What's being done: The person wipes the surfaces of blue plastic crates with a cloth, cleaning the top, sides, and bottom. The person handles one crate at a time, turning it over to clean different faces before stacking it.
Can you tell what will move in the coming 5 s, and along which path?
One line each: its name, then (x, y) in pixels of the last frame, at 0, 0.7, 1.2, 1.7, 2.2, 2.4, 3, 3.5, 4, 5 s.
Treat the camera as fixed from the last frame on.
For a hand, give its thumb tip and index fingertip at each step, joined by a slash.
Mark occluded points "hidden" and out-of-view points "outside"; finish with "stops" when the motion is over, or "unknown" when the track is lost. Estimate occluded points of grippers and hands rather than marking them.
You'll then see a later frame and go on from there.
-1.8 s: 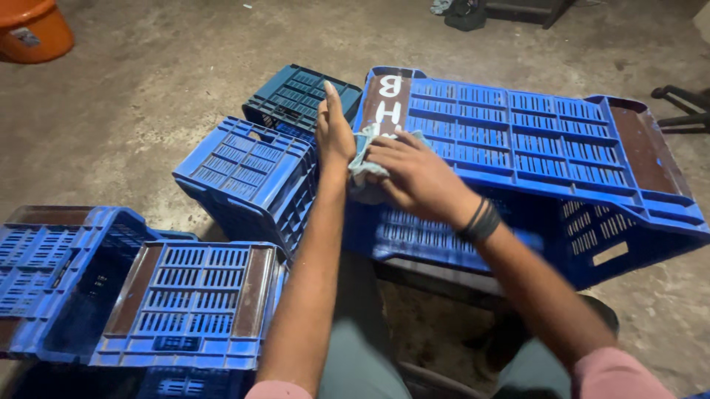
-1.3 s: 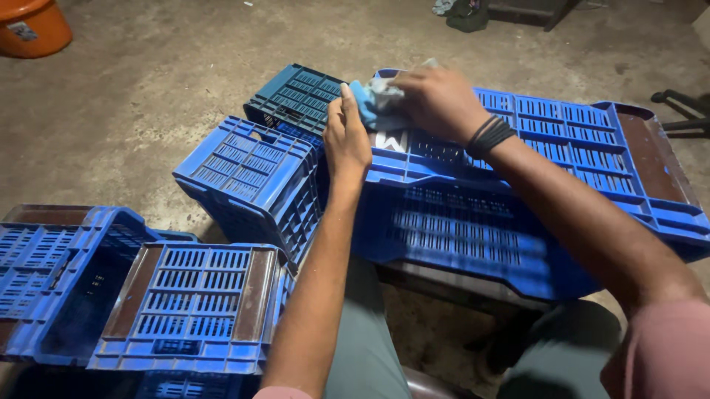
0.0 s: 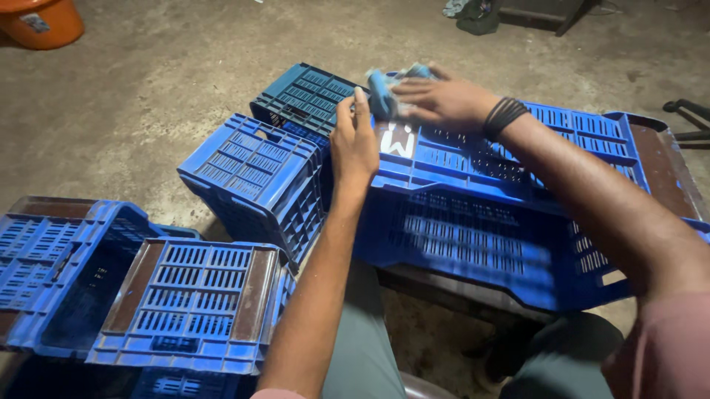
blue plastic crate marked MHB: (516, 191) (520, 187) (522, 191) (509, 188) (523, 195) (515, 192) (505, 194) (512, 201) (500, 194) (523, 190)
light blue cleaning cloth: (394, 94) (418, 108) (427, 91) (525, 94) (465, 93) (508, 100) (554, 105) (476, 108) (594, 121) (630, 149)
left hand: (357, 92)/(360, 100) (364, 93)/(366, 103) (362, 91)/(366, 111) (366, 92)/(366, 113) (390, 106)/(379, 108) (401, 113)/(383, 105) (480, 140)/(452, 112) (463, 128)/(438, 108) (479, 126)/(449, 112) (481, 115)/(459, 107)
right hand: (405, 118)/(388, 104) (452, 129)/(423, 117) (448, 122)/(433, 110) (541, 124)/(538, 119) (469, 127)/(453, 110) (514, 135)/(509, 129) (553, 137)/(540, 120) (494, 139)/(468, 120) (608, 161)/(585, 129) (662, 203)/(623, 158)

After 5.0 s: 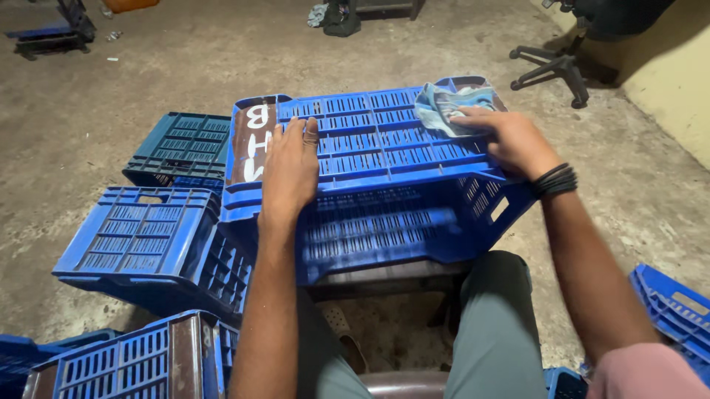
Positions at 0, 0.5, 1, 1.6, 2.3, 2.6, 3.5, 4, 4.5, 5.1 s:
light blue cleaning cloth: (453, 109) (361, 129) (428, 125) (341, 142) (264, 130) (308, 114) (267, 119) (242, 136) (300, 95) (448, 120)
left hand: (312, 124)/(301, 120) (311, 123)/(300, 122) (283, 131)/(266, 125) (258, 153)/(234, 157) (248, 153)/(235, 140) (264, 154)/(238, 141) (236, 122)/(233, 117) (184, 131)/(210, 113) (189, 127)/(219, 117) (211, 124)/(237, 119)
right hand: (493, 144)/(450, 118) (396, 183)/(351, 156) (454, 164)/(426, 134) (380, 193)/(335, 167) (276, 173)/(251, 161) (343, 128)/(315, 126) (274, 163)/(247, 150) (273, 164)/(239, 175) (327, 118)/(299, 114) (479, 163)/(435, 128)

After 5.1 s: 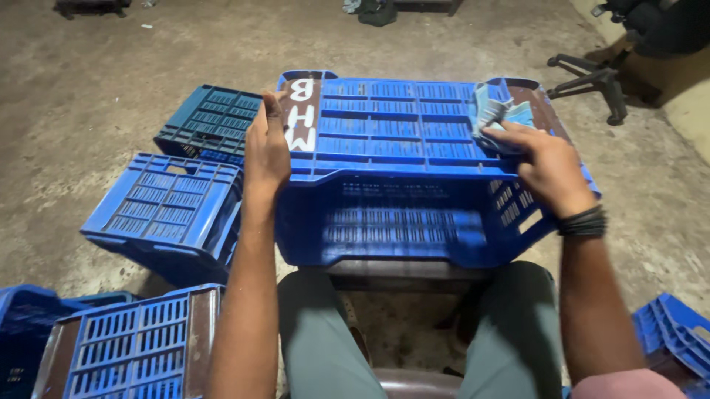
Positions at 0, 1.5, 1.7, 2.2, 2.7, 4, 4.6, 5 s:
light blue cleaning cloth: (499, 117) (549, 148) (574, 152) (466, 155) (469, 156) (376, 126) (325, 80) (326, 116)
left hand: (266, 95)/(285, 95) (295, 92)/(297, 103) (297, 93)/(297, 107) (294, 97)/(294, 108) (295, 99)/(294, 114) (269, 93)/(276, 99) (271, 90)/(281, 108) (272, 91)/(280, 104)
right hand: (526, 166)/(485, 125) (579, 208)/(546, 163) (601, 209)/(572, 163) (491, 213)/(455, 169) (465, 195)/(450, 165) (386, 161)/(364, 136) (354, 74)/(339, 65) (354, 146)/(312, 128)

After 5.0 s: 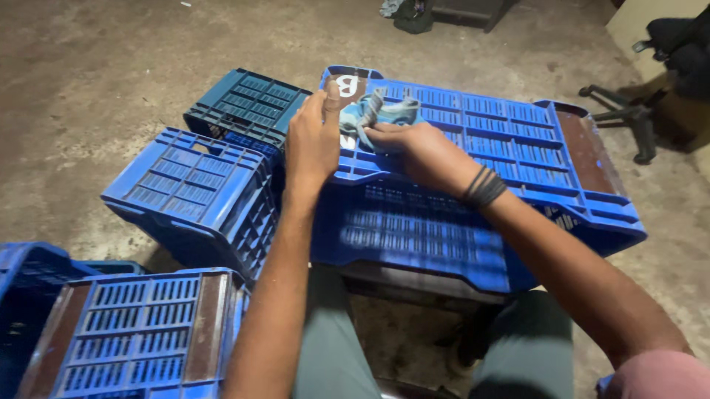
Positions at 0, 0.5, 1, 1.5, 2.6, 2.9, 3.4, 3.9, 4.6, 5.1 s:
blue plastic crate marked MHB: (466, 180) (467, 183) (464, 182) (464, 185) (463, 188) (460, 184) (465, 184) (452, 182) (450, 169) (448, 191)
light blue cleaning cloth: (377, 116) (425, 94) (449, 85) (446, 89) (438, 142) (535, 136) (483, 170) (659, 244) hidden hidden
left hand: (333, 84)/(332, 99) (335, 87)/(335, 107) (339, 92)/(333, 106) (338, 92)/(333, 107) (350, 99)/(341, 107) (378, 137)/(373, 120) (382, 133)/(371, 115) (255, 122)/(273, 119) (291, 135)/(322, 142) (298, 98)/(331, 112)
right hand: (400, 150)/(361, 127) (450, 117)/(427, 107) (474, 101)/(462, 75) (458, 116)/(439, 95) (464, 179)/(437, 159) (555, 188)/(531, 148) (512, 212)/(481, 191) (659, 278)/(676, 255) (595, 210)/(586, 210) (627, 187)/(611, 185)

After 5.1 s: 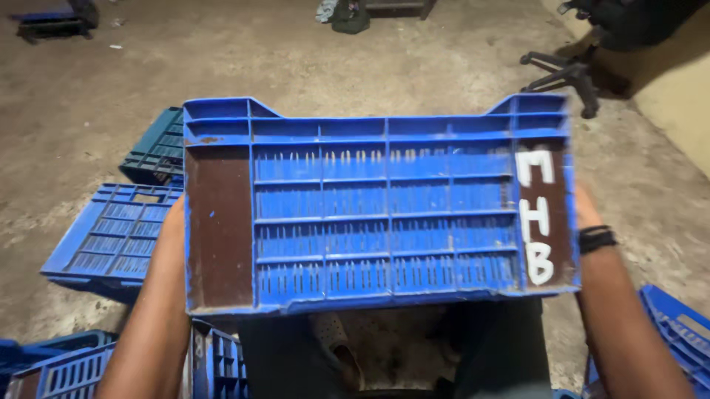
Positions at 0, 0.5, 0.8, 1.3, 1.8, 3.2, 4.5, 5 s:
blue plastic crate marked MHB: (383, 205) (376, 179) (373, 179) (372, 186) (374, 189) (371, 185) (374, 188) (376, 192)
light blue cleaning cloth: hidden (545, 158) (574, 144) (511, 166) (489, 117) (523, 169) (520, 179) (455, 188)
left hand: (204, 140)/(246, 146) (221, 92)/(257, 108) (240, 105)/(242, 118) (433, 165)/(429, 143) (436, 203)/(434, 162) (421, 169)/(415, 151) (419, 168)/(410, 151) (412, 135)/(399, 142)
right hand: (555, 166)/(542, 166) (533, 160)/(526, 145) (594, 145)/(597, 117) (515, 201)/(499, 169) (493, 137)/(481, 115) (537, 182)/(530, 155) (554, 196)/(509, 185) (451, 220)/(431, 185)

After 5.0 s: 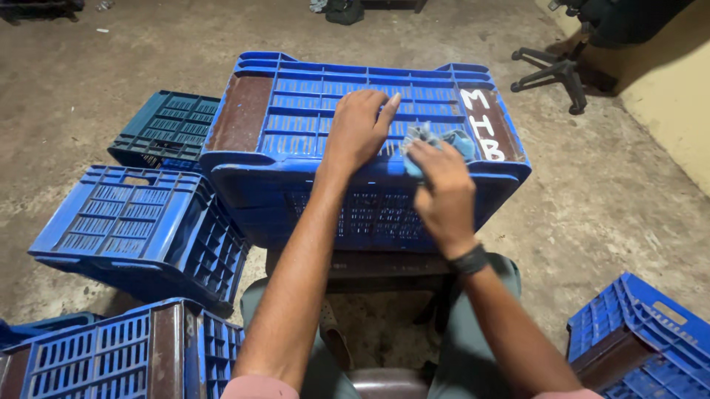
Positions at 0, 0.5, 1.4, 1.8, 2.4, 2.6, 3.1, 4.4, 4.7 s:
light blue cleaning cloth: (436, 147) (490, 137) (447, 146) (321, 140) (331, 118) (233, 128) (235, 89) (232, 139) (324, 144)
left hand: (397, 100)/(386, 109) (291, 78)/(284, 75) (237, 82)/(234, 92) (230, 78)/(232, 98) (182, 68)/(217, 75) (157, 74)/(198, 65) (164, 76)/(194, 70) (163, 74)/(193, 72) (164, 73)/(195, 78)
right hand: (433, 179)/(414, 144) (488, 174)/(478, 129) (449, 188)/(428, 149) (320, 173)/(300, 132) (342, 153)/(316, 111) (256, 161)/(216, 128) (242, 107)/(220, 92) (259, 157)/(226, 148) (337, 179)/(314, 159)

